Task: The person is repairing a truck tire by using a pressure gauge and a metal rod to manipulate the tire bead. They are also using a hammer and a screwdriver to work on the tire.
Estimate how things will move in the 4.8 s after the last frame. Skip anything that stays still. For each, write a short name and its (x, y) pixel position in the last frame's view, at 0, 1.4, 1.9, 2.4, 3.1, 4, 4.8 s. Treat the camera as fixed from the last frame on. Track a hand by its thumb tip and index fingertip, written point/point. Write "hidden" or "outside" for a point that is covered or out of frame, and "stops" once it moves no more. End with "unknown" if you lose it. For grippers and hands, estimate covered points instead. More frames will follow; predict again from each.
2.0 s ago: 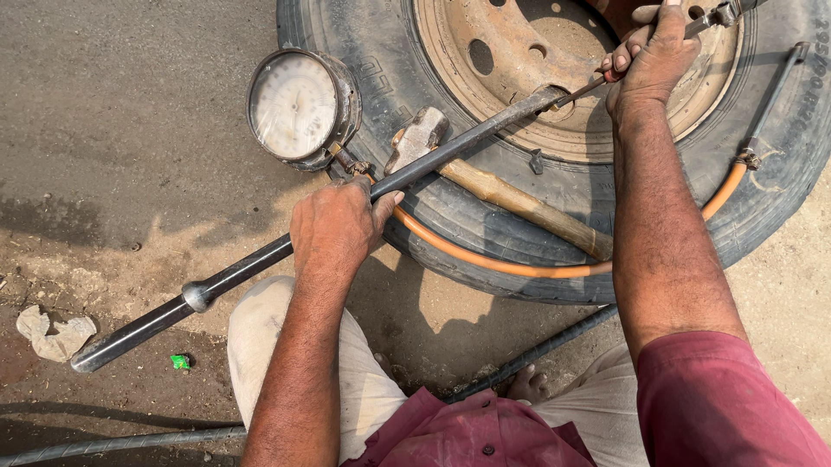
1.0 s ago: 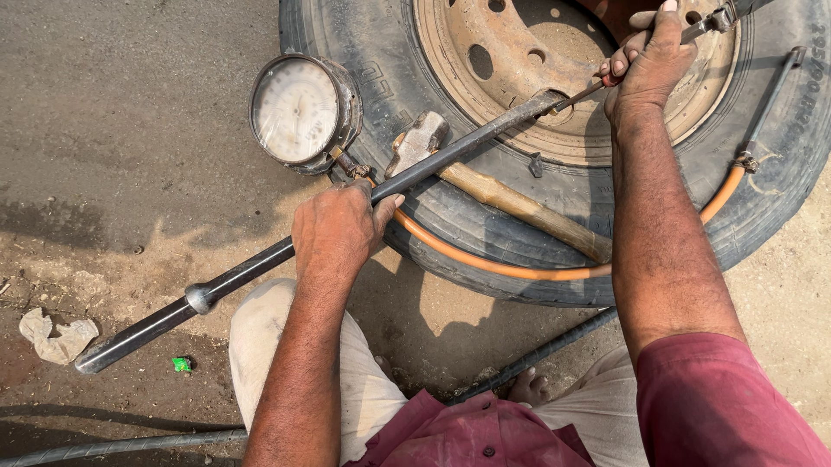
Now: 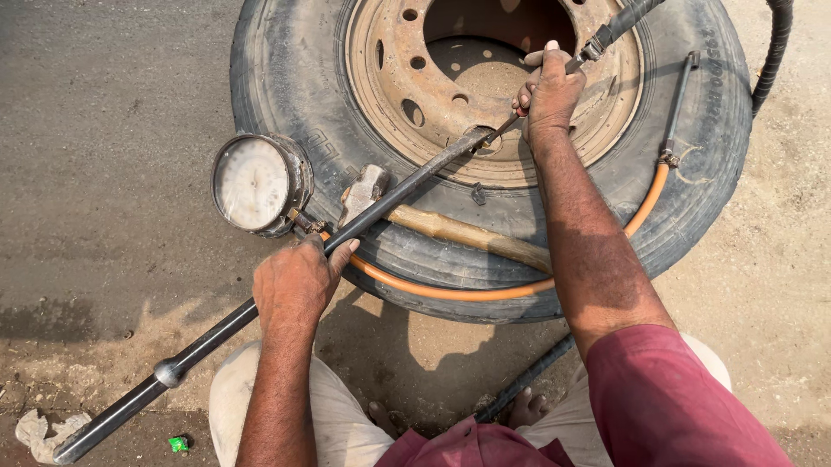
long steel tire lever: (286, 288) (326, 244) (303, 262) (303, 263) (299, 258) (299, 257) (303, 266)
right hand: (555, 44)/(533, 64) (536, 50)/(514, 67) stops

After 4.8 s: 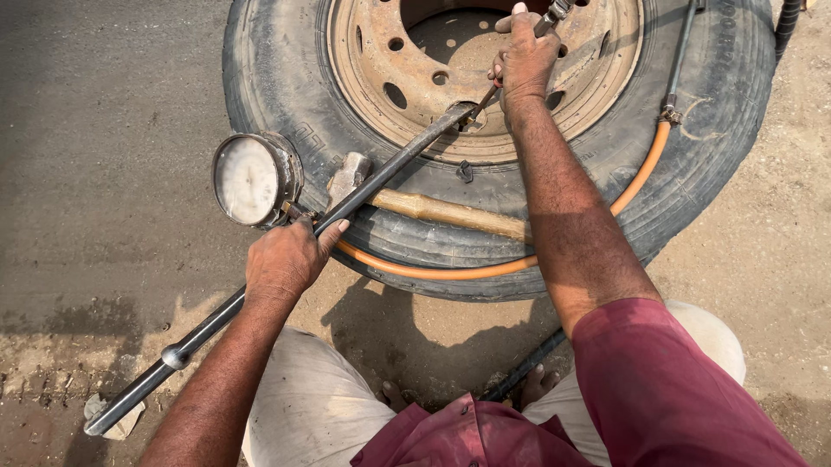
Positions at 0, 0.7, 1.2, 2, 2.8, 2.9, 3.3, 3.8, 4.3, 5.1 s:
long steel tire lever: (296, 252) (290, 248) (297, 247) (297, 248) (295, 248) (295, 249) (294, 251) (294, 253) (288, 259) (288, 267)
red-handled air chuck on black hose: (510, 70) (511, 80) (514, 79) (514, 80) (516, 79) (516, 79) (516, 80) (517, 79) (525, 82) (526, 82)
left hand: (345, 226)/(307, 246) (349, 224)/(312, 247) (349, 225)/(312, 248) (350, 225)/(312, 247) (350, 225)/(311, 247) (350, 225)/(311, 247) (350, 226)/(312, 248) (352, 227)/(313, 252) (366, 223)/(330, 240) (357, 249)/(324, 268)
right hand: (521, 12)/(503, 32) (530, 15)/(514, 41) (531, 16)/(514, 39) (531, 19)/(514, 39) (535, 17)/(518, 39) (536, 17)/(519, 39) (533, 22)/(516, 40) (535, 20)/(516, 40) (540, 20)/(523, 40) (542, 20)/(528, 42)

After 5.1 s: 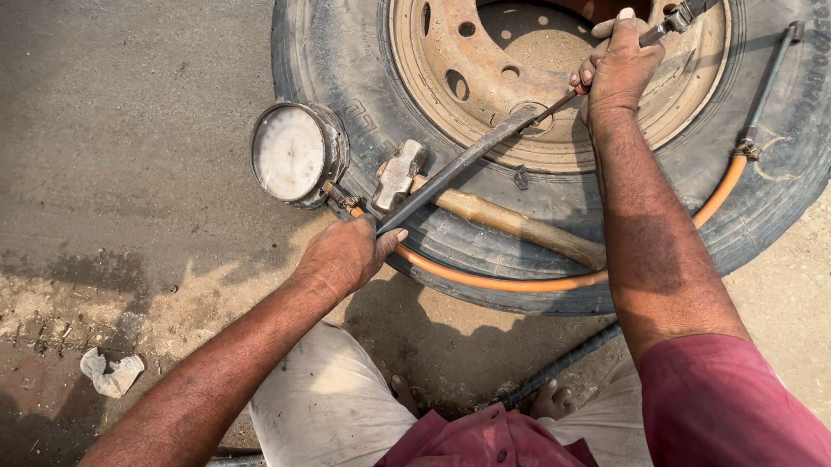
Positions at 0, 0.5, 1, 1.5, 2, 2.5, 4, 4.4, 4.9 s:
long steel tire lever: (348, 252) (188, 268) (217, 243) (266, 265) stops
round pressure gauge with orange hose: (296, 153) (296, 153) (296, 153) (296, 153) (304, 156) (251, 130) (358, 118) (360, 121) (358, 133)
red-handled air chuck on black hose: (595, 80) (594, 73) (603, 80) (612, 87) (619, 84) (621, 80) (731, 110) stops
left hand: (403, 237)/(363, 251) (208, 256)/(197, 282) (229, 234)/(219, 249) (293, 225)/(293, 247) (355, 194)/(360, 210) (322, 223)/(329, 239) (385, 165)/(383, 176) stops
right hand: (627, 16)/(605, 38) (609, 21)/(606, 44) unknown

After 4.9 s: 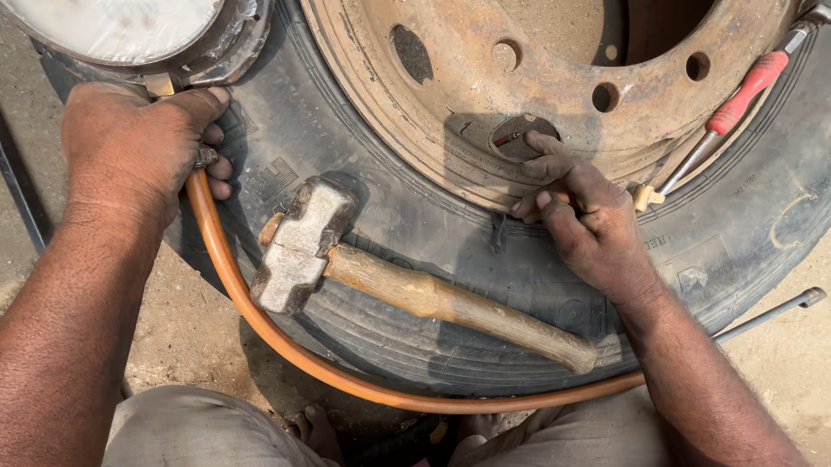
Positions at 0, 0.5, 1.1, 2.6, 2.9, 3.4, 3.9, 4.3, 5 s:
round pressure gauge with orange hose: (136, 19) (142, 48) (158, 56) (155, 57) (150, 52) (122, 18) (112, 5) outside outside
red-handled air chuck on black hose: (748, 92) (748, 92) (748, 92) (748, 92) (748, 92) (748, 92) (748, 92) (748, 92) (720, 106)
small black rubber strip: (499, 231) (499, 231) (499, 231) (514, 194) (517, 181) (514, 161) (509, 167) (499, 166) (507, 149)
left hand: (214, 96)/(207, 123) (218, 94)/(209, 119) (221, 92)/(211, 120) (222, 95)/(212, 121) (228, 92)/(216, 117) (229, 85)/(214, 118) (229, 82)/(214, 116) (233, 83)/(218, 114) (234, 69)/(218, 95)
right hand: (546, 196)/(532, 172) (533, 187)/(521, 167) (528, 226)/(547, 220) (539, 179)/(534, 166) (549, 162)/(561, 142) (558, 118)/(579, 69) (529, 128)/(557, 10) (521, 157)/(529, 3) outside

